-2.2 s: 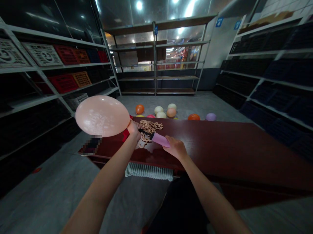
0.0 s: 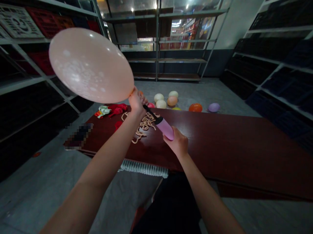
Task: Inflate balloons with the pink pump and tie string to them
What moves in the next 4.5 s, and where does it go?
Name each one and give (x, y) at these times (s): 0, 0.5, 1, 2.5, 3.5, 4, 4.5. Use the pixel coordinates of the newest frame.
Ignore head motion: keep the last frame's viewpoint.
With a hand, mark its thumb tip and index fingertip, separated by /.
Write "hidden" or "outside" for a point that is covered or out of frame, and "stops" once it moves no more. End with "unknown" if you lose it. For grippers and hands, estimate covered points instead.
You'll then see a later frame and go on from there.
peach printed balloon: (91, 66) (110, 98) (66, 96) (58, 100) (98, 88) (60, 97) (61, 75)
pink hand pump: (165, 129) (160, 130) (156, 135) (156, 135) (160, 130) (157, 135) (160, 131)
left hand: (135, 87)/(137, 98) (143, 106)/(141, 112) (116, 103)/(113, 110) (110, 103)/(108, 112) (137, 105)/(138, 112) (114, 105)/(113, 113) (119, 93)/(119, 102)
right hand: (166, 134)/(170, 128) (163, 135)/(166, 130) (160, 138)/(162, 132) (158, 139)/(160, 132) (160, 135)/(165, 130) (158, 138)/(161, 133) (161, 136)/(165, 133)

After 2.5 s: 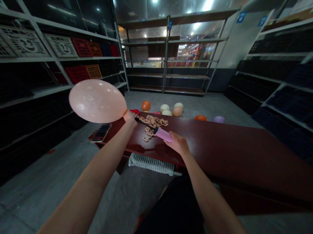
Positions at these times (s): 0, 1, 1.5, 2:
peach printed balloon: (98, 101) (124, 95) (99, 100) (104, 85)
left hand: (130, 107)/(128, 114) (150, 110)/(151, 115) (132, 109)/(131, 115) (137, 100)/(137, 106)

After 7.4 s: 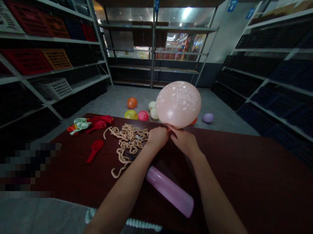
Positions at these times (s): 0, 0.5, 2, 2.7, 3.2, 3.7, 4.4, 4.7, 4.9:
peach printed balloon: (179, 104) (172, 106) (183, 108) (177, 110) (177, 110) (181, 111) stops
beige string piece: hidden hidden (156, 133) (155, 122) (157, 125) (161, 127) (156, 132) (160, 129) (174, 120)
beige string piece: hidden hidden hidden (172, 142) (165, 146) stops
left hand: (166, 132)/(165, 134) (172, 133)/(170, 134) (158, 132)/(156, 132) (154, 120)/(155, 119) (152, 116)/(153, 113) (158, 122)/(158, 122) (160, 122)/(158, 123) (163, 115)/(160, 119) (181, 112)/(177, 113)
right hand: (172, 135)/(166, 125) (173, 130)/(169, 131) (176, 124)/(174, 126) (175, 124)/(172, 125) (167, 129)/(165, 132) (174, 125)/(170, 126) (172, 125)/(168, 126) stops

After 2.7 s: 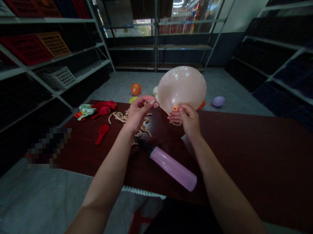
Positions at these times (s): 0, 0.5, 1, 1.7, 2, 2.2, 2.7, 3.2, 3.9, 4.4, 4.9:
peach printed balloon: (181, 90) (182, 90) (186, 90) (185, 90) (184, 91) (186, 89) (180, 88) (172, 90) (172, 89) (170, 91) (168, 92)
beige string piece: (157, 104) (159, 107) (163, 109) (158, 115) (162, 111) (178, 100) (179, 107) (175, 106) (180, 105) (179, 108) (183, 108)
beige string piece: (175, 124) (169, 128) stops
left hand: (156, 102)/(157, 100) (153, 96)/(154, 93) (161, 104)/(161, 104) (162, 104)/(161, 105) (166, 96)/(163, 101) (186, 91)/(181, 92) (179, 111)/(184, 105) (171, 107)/(177, 101) (177, 112)/(186, 103) (176, 117)/(183, 113) (177, 113)/(181, 111)
right hand: (179, 106)/(176, 108) (170, 111)/(168, 115) (177, 106)/(174, 108) (176, 107)/(172, 109) (175, 107)/(171, 109) (175, 107)/(171, 108) (180, 105)/(176, 107) (177, 106)/(173, 109) (176, 108)/(174, 110) (184, 102)/(171, 108) (192, 98)/(191, 110)

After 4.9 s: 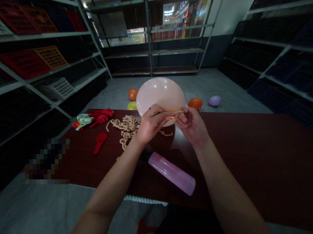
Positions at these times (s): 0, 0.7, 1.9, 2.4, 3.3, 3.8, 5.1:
peach printed balloon: (160, 98) (187, 95) (172, 86) (159, 99) (170, 94) (172, 94) (169, 95)
beige string piece: (176, 112) (167, 112) (180, 117) (182, 119) (164, 117) (162, 117) (172, 114)
left hand: (171, 118)/(175, 115) (169, 108)/(168, 109) (171, 112)/(173, 113) (177, 120)/(178, 123) (167, 108)/(166, 113) (166, 107)/(166, 113) (166, 106)/(171, 112)
right hand: (184, 103)/(184, 114) (160, 122)/(162, 119) (182, 105)/(181, 115) (178, 108)/(180, 118) (174, 112)/(175, 118) (169, 121)/(169, 117) (169, 114)/(167, 112)

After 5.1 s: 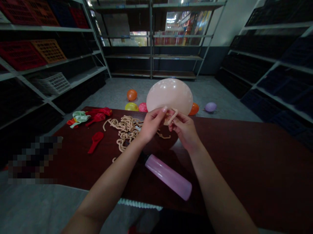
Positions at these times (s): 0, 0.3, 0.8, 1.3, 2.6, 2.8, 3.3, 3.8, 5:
peach printed balloon: (170, 98) (168, 97) (167, 97) (165, 97) (174, 86) (169, 90) (169, 88) (175, 92) (174, 99)
beige string piece: (172, 116) (174, 115) (171, 115) (172, 115) (174, 115) (175, 115) (171, 115) (163, 115) (159, 117)
left hand: (167, 108)/(171, 115) (171, 117)/(177, 112) (168, 116)/(168, 115) (169, 116)/(169, 114) (169, 119)/(173, 116) (168, 117)/(170, 110) (168, 113)/(167, 114) (161, 105)/(159, 109) (155, 103)/(158, 109)
right hand: (170, 116)/(167, 115) (171, 114)/(170, 115) (171, 114)/(171, 115) (173, 114)/(171, 114) (175, 113)/(173, 114) (174, 113)/(172, 113) (170, 114)/(169, 115) (167, 117)/(165, 119) (162, 121)/(163, 126)

